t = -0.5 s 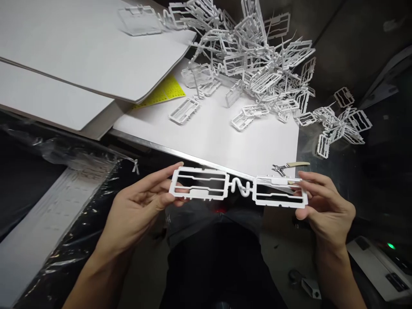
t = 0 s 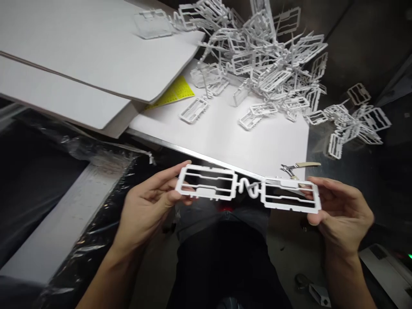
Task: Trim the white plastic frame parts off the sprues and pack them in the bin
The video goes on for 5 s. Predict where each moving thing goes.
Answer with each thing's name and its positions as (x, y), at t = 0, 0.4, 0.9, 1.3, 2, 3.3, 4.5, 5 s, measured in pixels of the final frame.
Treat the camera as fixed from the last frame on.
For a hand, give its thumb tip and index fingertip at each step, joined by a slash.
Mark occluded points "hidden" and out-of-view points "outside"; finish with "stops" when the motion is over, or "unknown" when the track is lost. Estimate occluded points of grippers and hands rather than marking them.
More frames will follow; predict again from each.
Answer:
white plastic frame part: (206, 184) (212, 192) (216, 197) (223, 207) (215, 170) (249, 176) (260, 168) (221, 149)
white plastic frame part: (291, 195) (294, 193) (293, 197) (297, 196) (226, 99) (315, 140) (293, 155) (293, 155)
white plastic sprue: (248, 188) (254, 192) (258, 196) (260, 200) (220, 141) (280, 157) (284, 157) (284, 157)
beige-handled cutters: (294, 169) (294, 169) (294, 169) (294, 169) (294, 169) (288, 183) (294, 179) (295, 138)
left hand: (192, 187)/(190, 162) (191, 204)/(193, 174) (196, 182)/(195, 213) (216, 186)/(225, 222) (225, 188)/(220, 168) (241, 171)/(247, 178) (258, 179)/(256, 156) (227, 158)/(214, 132)

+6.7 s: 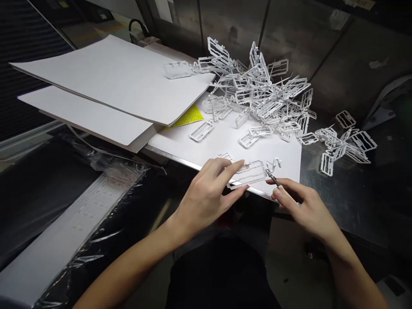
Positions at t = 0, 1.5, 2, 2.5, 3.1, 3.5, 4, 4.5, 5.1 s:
white plastic frame part: (224, 158) hidden hidden outside (260, 308) outside hidden outside outside
white plastic frame part: (247, 174) hidden hidden (330, 294) (265, 274) (208, 262) (166, 307) (155, 254) (75, 255)
right hand: (272, 189)/(266, 183) (314, 175)/(315, 176) unknown

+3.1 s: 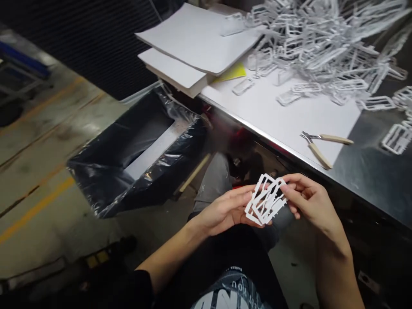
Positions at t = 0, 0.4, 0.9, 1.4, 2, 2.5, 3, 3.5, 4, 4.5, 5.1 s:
white plastic frame part: (259, 199) (180, 172) (111, 175) (99, 126) (91, 124) hidden hidden hidden hidden hidden hidden
white plastic frame part: (271, 201) (224, 172) (192, 184) (192, 160) (154, 160) (140, 160) hidden hidden hidden hidden hidden
left hand: (254, 193)/(269, 189) (196, 187)/(184, 155) (160, 198)/(141, 140) (126, 148)/(97, 107) (102, 129)/(94, 120) (76, 131)/(93, 121) (67, 136)/(95, 123) (62, 134)/(95, 144) (71, 133)/(97, 125) (71, 135)/(92, 123) (73, 134)/(89, 119)
right hand: (279, 185)/(277, 183) (243, 185)/(229, 182) (207, 179)/(195, 182) (203, 159)/(200, 157) unknown

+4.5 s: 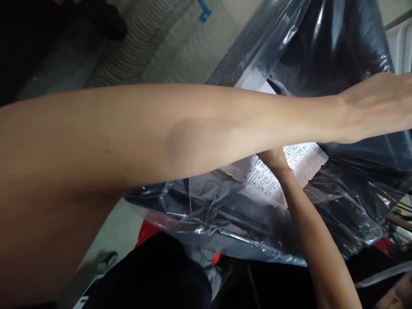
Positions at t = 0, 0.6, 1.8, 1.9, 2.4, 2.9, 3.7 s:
white plastic frame part: hidden hidden (340, 147) (320, 146) hidden hidden hidden
left hand: (411, 97)/(397, 102) (408, 92)/outside (350, 129)/(384, 131) (367, 128)/(403, 118) (402, 100)/(405, 110) outside outside
right hand: (250, 146)/(252, 130) (252, 152)/(255, 137) (340, 148)/(331, 146) (316, 145)/(316, 146) (281, 127)/(282, 128) (264, 124)/(266, 112) (258, 125)/(256, 113)

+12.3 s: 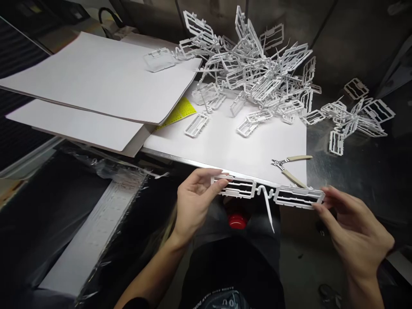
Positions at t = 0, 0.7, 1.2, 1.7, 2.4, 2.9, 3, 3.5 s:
beige-handled cutters: (285, 166) (285, 166) (289, 186) (283, 188) (291, 183) (322, 164) (303, 156) (331, 165)
white plastic frame part: (234, 186) (233, 195) (234, 180) (246, 185) (263, 175) (230, 155) (231, 155) (220, 156)
white plastic frame part: (299, 197) (279, 154) (288, 140) (305, 146) (317, 151) (291, 139) (291, 139) (264, 169)
white plastic sprue: (265, 192) (254, 176) (259, 159) (271, 165) (285, 164) (270, 146) (270, 146) (295, 162)
left hand: (226, 181)/(220, 174) (234, 206)/(233, 184) (232, 187)/(234, 169) (240, 193)/(248, 172) (260, 186)/(262, 154) (233, 163)/(229, 141) (234, 163)/(232, 143) (263, 185)/(261, 144)
right hand: (314, 204)/(332, 189) (291, 190)/(296, 146) (292, 194)/(288, 184) (279, 194)/(273, 192) (289, 186)/(292, 199) (294, 167)/(310, 166) (276, 160)/(294, 157) (296, 170)/(309, 167)

